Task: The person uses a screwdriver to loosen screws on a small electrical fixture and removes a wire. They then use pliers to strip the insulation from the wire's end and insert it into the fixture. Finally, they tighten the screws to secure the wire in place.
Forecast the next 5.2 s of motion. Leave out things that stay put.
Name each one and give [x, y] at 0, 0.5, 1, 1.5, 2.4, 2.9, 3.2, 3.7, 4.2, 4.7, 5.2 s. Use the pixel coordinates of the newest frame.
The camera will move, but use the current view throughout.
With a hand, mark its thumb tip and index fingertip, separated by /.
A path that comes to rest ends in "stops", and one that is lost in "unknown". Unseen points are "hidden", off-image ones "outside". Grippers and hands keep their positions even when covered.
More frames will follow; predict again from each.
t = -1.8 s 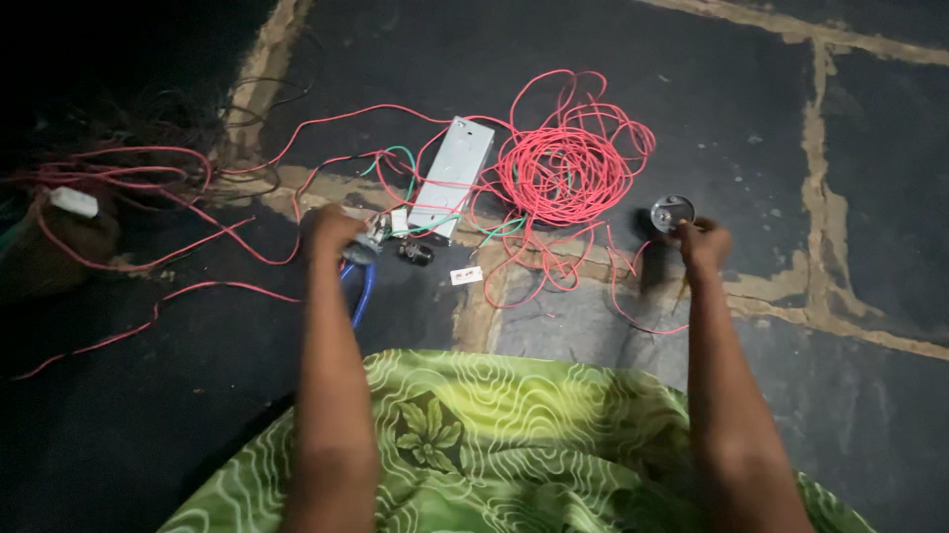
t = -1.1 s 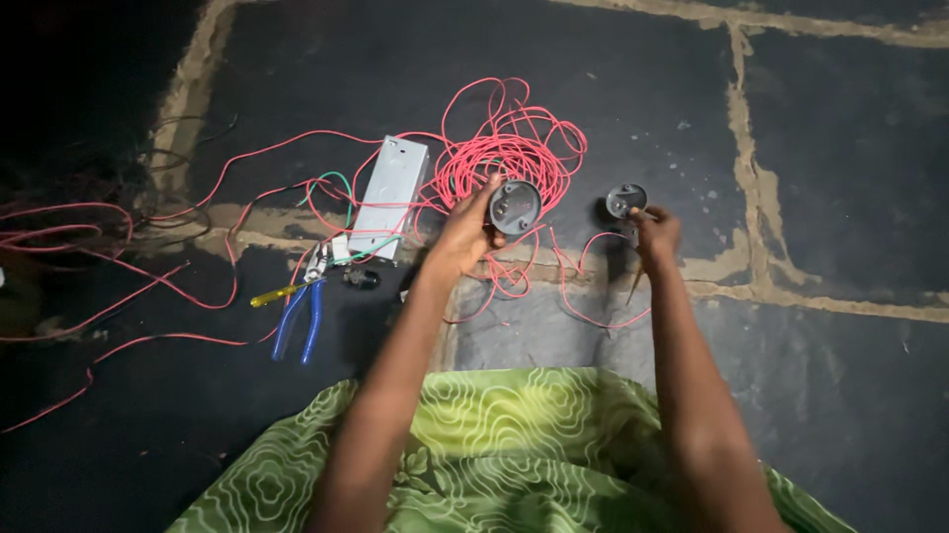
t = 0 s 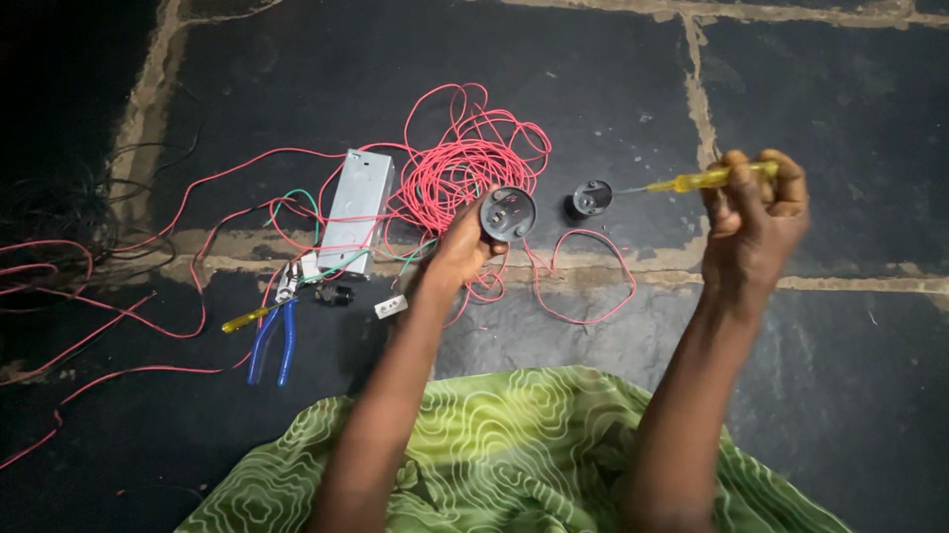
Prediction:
grey round bulb holder: [507, 215] [525, 214] [528, 215] [525, 208] [501, 188] [501, 247] [507, 252] [516, 255] [513, 248] [519, 248] [529, 239]
yellow tester screwdriver with metal cap: [700, 181] [580, 205] [569, 207] [563, 210] [682, 205] [538, 236] [533, 243] [541, 243] [549, 243] [581, 229] [577, 227]
left hand: [491, 186]/[504, 202] [508, 183]/[519, 199] [513, 184]/[521, 192] [509, 175]/[520, 189] [477, 178]/[479, 178] [501, 209]/[499, 210] [509, 215]/[507, 220] [517, 220]/[514, 230] [508, 214]/[510, 213] [535, 214]/[540, 209] [541, 203]/[542, 200]
right hand: [738, 166]/[764, 154] [595, 199]/[623, 181] [578, 201]/[603, 188] [559, 209]/[595, 202] [658, 189]/[667, 193] [531, 247]/[535, 237] [518, 262]/[532, 247] [521, 266]/[523, 260] [533, 249]/[531, 250] [549, 231]/[551, 234] [551, 228]/[553, 232]

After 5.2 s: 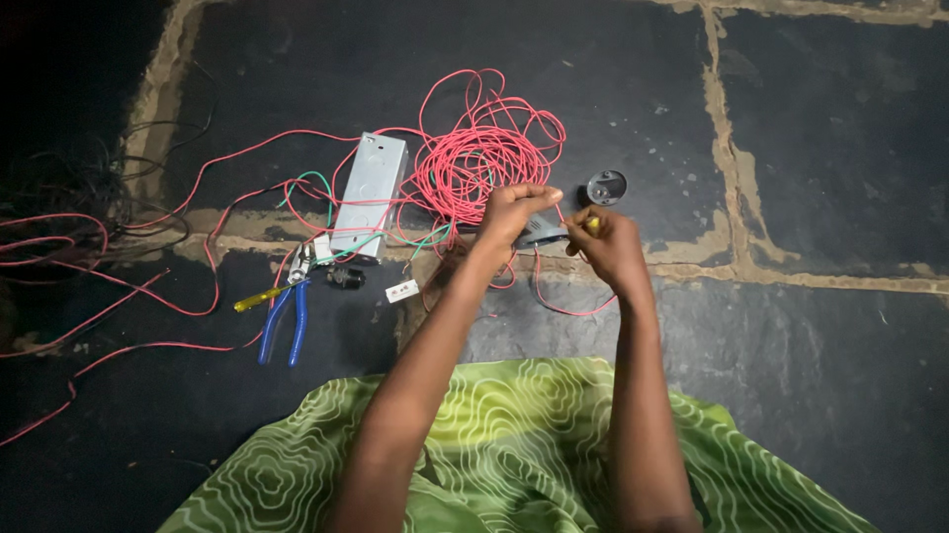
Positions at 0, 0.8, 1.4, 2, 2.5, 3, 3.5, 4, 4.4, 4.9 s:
grey round bulb holder: [543, 234] [541, 238] [542, 231] [525, 239] [524, 240] [521, 241] [514, 239] [496, 242] [505, 275] [499, 286]
yellow tester screwdriver with metal cap: [592, 224] [589, 225] [593, 223] [596, 202] [597, 197] [596, 206] [590, 233] [534, 288] stops
blue-handled pliers: [291, 303] [291, 303] [291, 303] [291, 303] [291, 303] [291, 303] [291, 303] [291, 303] [303, 287] [322, 290]
red wire: [564, 311] [565, 311] [565, 310] [555, 320] [551, 327] [549, 324] [544, 323] [560, 306] [573, 307] [581, 303]
left hand: [556, 198]/[556, 196] [561, 201]/[558, 204] [557, 196]/[557, 193] [548, 202]/[552, 203] [547, 203]/[553, 202] [544, 205]/[547, 201] [524, 205]/[528, 202] [493, 208]/[496, 209] [503, 236]/[505, 231] [495, 252]/[495, 246]
right hand: [565, 224]/[567, 228] [563, 227]/[569, 230] [567, 220]/[573, 223] [568, 203]/[564, 185] [562, 197]/[564, 193] [562, 199]/[560, 196] [579, 202]/[581, 199] [578, 211]/[594, 198] [300, 336]/[279, 321] [309, 324]/[309, 303]

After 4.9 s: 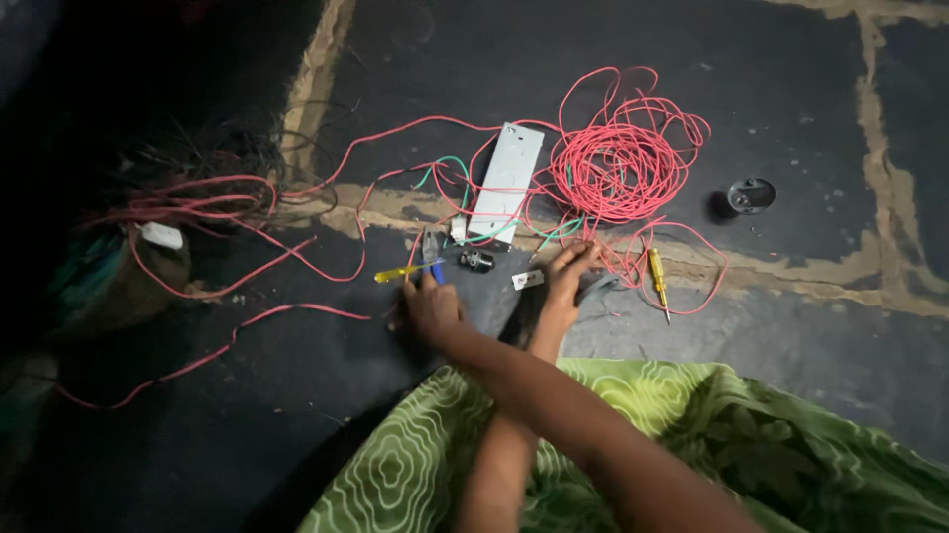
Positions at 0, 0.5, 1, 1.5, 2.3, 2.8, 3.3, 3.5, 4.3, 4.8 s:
grey round bulb holder: [596, 286] [598, 287] [588, 276] [602, 277] [603, 276] [603, 276] [605, 274] [605, 271] [608, 269] [603, 260]
blue-handled pliers: [432, 271] [425, 267] [699, 150] [777, 273] [773, 259] [778, 255] [774, 257] [778, 256] [770, 259] [796, 232]
red wire: [692, 309] [674, 308] [666, 328] [667, 325] [662, 352] [657, 356] [658, 357] [657, 355] stops
left hand: [596, 252]/[595, 246] [603, 253]/[605, 248] [604, 244]/[605, 239] [626, 242]/[635, 235] [640, 246]/[652, 243] [644, 251]/[654, 252] [647, 252]/[655, 251] [646, 248]/[654, 246] [649, 239]/[652, 232] [639, 225]/[647, 220]
right hand: [408, 303]/[409, 284] [425, 289]/[435, 262] [725, 245]/[702, 226] [801, 339]/[783, 314] [830, 304]/[797, 301] [843, 298]/[795, 289] [849, 303]/[802, 284] [844, 305]/[801, 279] [824, 308]/[802, 281] [815, 296]/[801, 272]

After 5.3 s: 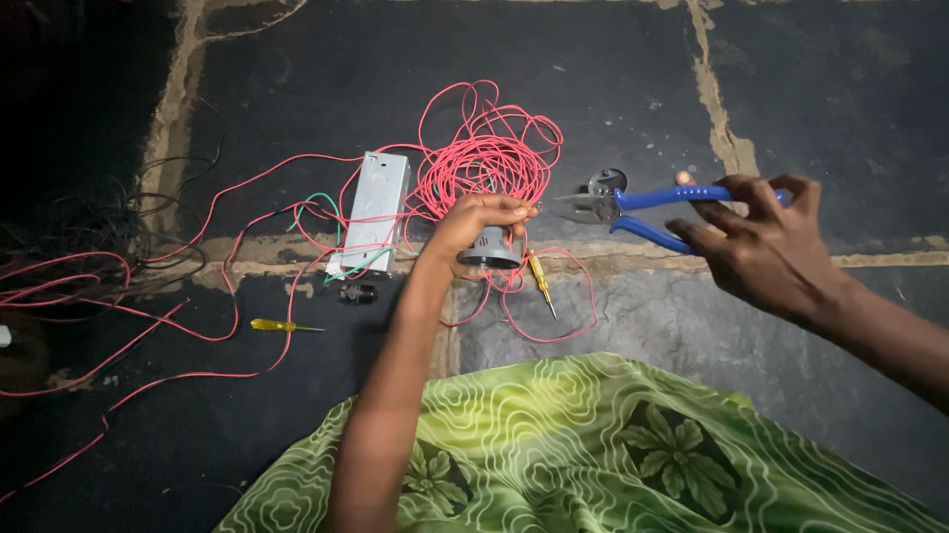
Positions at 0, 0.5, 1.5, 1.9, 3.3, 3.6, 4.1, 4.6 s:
blue-handled pliers: [638, 212] [634, 203] [635, 218] [635, 226] [641, 203] [634, 212] [631, 215] [625, 232]
red wire: [558, 339] [558, 340] [559, 341] [559, 342] [537, 363] [535, 359] stops
left hand: [517, 219]/[533, 212] [519, 215]/[537, 213] [526, 219]/[537, 219] [527, 220]/[536, 213] [525, 212]/[537, 214] [520, 223]/[534, 220] [523, 215]/[532, 207] [525, 195]/[530, 185]
right hand: [699, 239]/[671, 224] [702, 234]/[663, 214] [715, 236]/[671, 215] [710, 255]/[678, 224] [707, 229]/[678, 231] [713, 234]/[677, 227] [710, 238]/[676, 218] [679, 247]/[660, 271]

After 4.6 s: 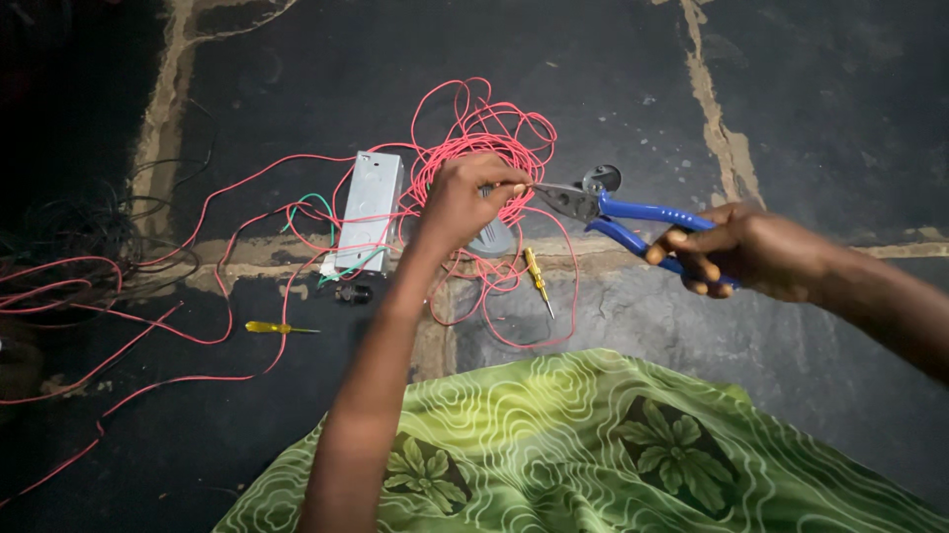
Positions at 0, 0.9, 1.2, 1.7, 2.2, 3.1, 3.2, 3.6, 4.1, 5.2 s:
blue-handled pliers: [620, 221] [656, 303] [651, 314] stops
red wire: [534, 346] [525, 301] stops
right hand: [676, 239]/[658, 263] [696, 346]/[681, 331] [658, 312]/[660, 306] [539, 184]/[534, 175] [541, 185]/[541, 176] [547, 205]/[533, 180] [544, 201]/[536, 181] [543, 193]/[543, 179] [543, 177]/[542, 189] [537, 184]/[540, 182]

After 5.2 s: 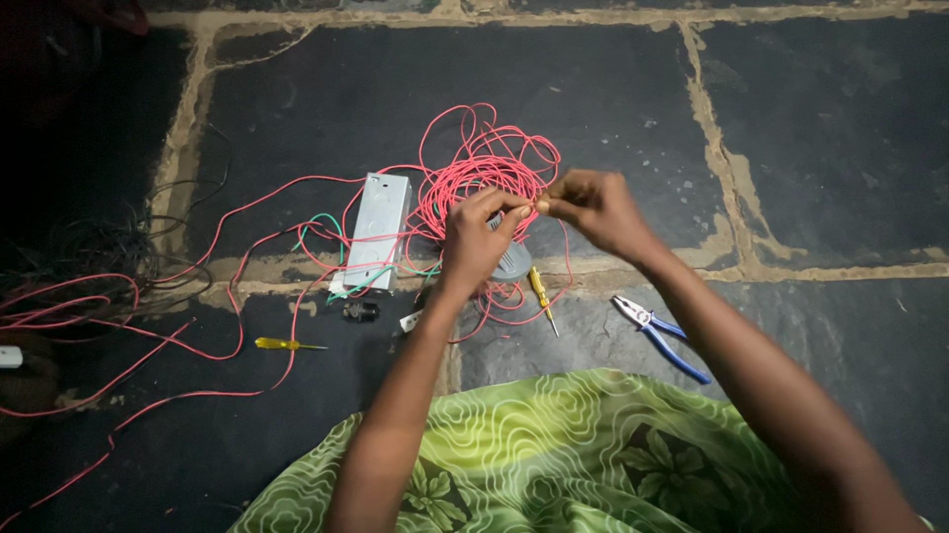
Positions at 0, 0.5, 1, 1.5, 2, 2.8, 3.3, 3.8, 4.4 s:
right hand: [543, 207]/[546, 206] [545, 205]/[543, 187] [537, 214]/[538, 200] [550, 198]/[556, 187] [547, 210]/[537, 196] [557, 179]/[551, 191] [537, 205]/[547, 200] [553, 180]/[546, 194] [545, 183]/[533, 193]

